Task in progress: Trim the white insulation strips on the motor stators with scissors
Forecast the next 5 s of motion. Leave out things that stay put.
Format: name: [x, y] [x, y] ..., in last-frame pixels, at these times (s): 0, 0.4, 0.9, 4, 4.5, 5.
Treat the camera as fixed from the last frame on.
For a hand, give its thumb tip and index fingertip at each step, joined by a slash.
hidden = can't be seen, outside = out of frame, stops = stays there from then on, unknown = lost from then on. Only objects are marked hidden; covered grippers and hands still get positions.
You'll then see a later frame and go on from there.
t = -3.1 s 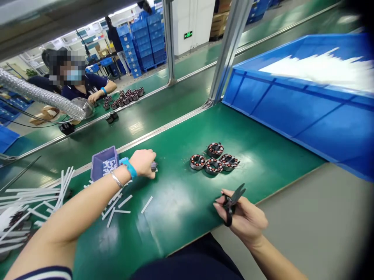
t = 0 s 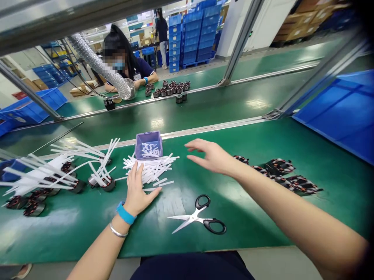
black-handled scissors: [195, 217] [195, 217] [195, 217] [195, 217] [195, 217] [210, 218]
motor stator with white strips: [108, 184] [108, 184] [108, 184] [108, 184] [108, 188] [157, 201]
left hand: [157, 187]/[143, 164] [155, 185]/[144, 163] [156, 184]/[146, 164] [97, 191]/[90, 184] [115, 192]/[97, 178] [167, 214]/[152, 186]
right hand: [189, 154]/[185, 147] [292, 179]/[283, 168] [281, 179]/[276, 167] unknown

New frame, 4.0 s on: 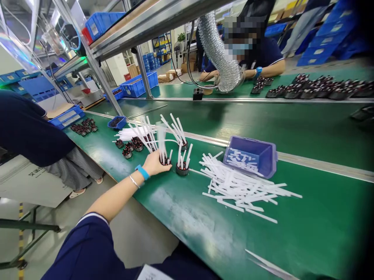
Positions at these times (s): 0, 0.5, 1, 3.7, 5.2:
black-handled scissors: [275, 268] [275, 268] outside hidden outside
motor stator with white strips: [182, 169] [183, 167] [245, 222] outside outside
left hand: [171, 164]/[167, 155] [188, 175]/[177, 153] [263, 250]/[246, 201] [253, 191]/[242, 191] [241, 188]/[252, 179]

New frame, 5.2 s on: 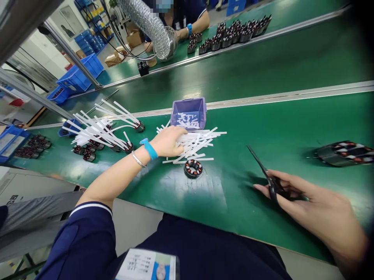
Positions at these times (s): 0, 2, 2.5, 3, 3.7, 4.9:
black-handled scissors: [270, 183] [244, 212] [227, 203] [214, 194] [210, 191] [221, 192]
motor stator with white strips: [129, 149] [184, 177] stops
left hand: [181, 149]/[188, 138] [193, 201]/[185, 167] [204, 166]/[186, 172] [202, 159]/[184, 165] [200, 152]/[178, 159] [194, 170]/[188, 169]
right hand: [261, 185]/[267, 172] [248, 218]/[239, 204] unknown

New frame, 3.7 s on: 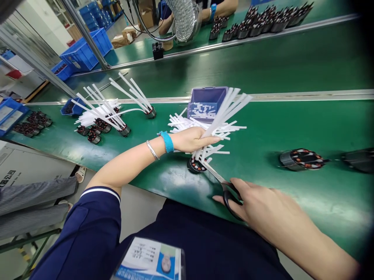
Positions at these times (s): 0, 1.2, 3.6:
black-handled scissors: [224, 183] [234, 185] hidden
motor stator with white strips: [196, 165] [196, 165] [204, 158]
left hand: [227, 140]/[199, 146] [212, 160]/[207, 159] [198, 172]/[208, 165]
right hand: [221, 195]/[236, 194] [233, 192]/[241, 189] unknown

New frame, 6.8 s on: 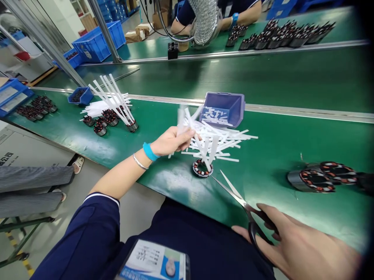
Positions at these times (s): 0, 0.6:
black-handled scissors: [247, 208] [232, 186]
left hand: [203, 139]/[202, 144] [233, 158]/[214, 156]
right hand: [238, 222]/[257, 217] [234, 197]/[247, 196]

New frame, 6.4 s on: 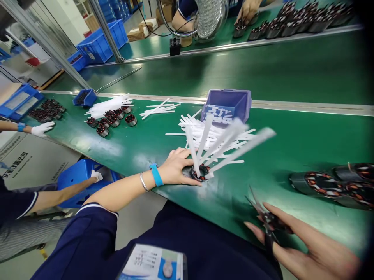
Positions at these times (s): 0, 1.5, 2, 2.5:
black-handled scissors: [264, 218] [239, 197] [260, 212] [237, 178]
left hand: [202, 188]/[202, 168] [232, 184]/[210, 182] [197, 157]/[196, 156] [221, 167]/[215, 167]
right hand: [252, 224]/[259, 205] [244, 199]/[234, 184] [263, 224]/[264, 203] [246, 184]/[241, 172]

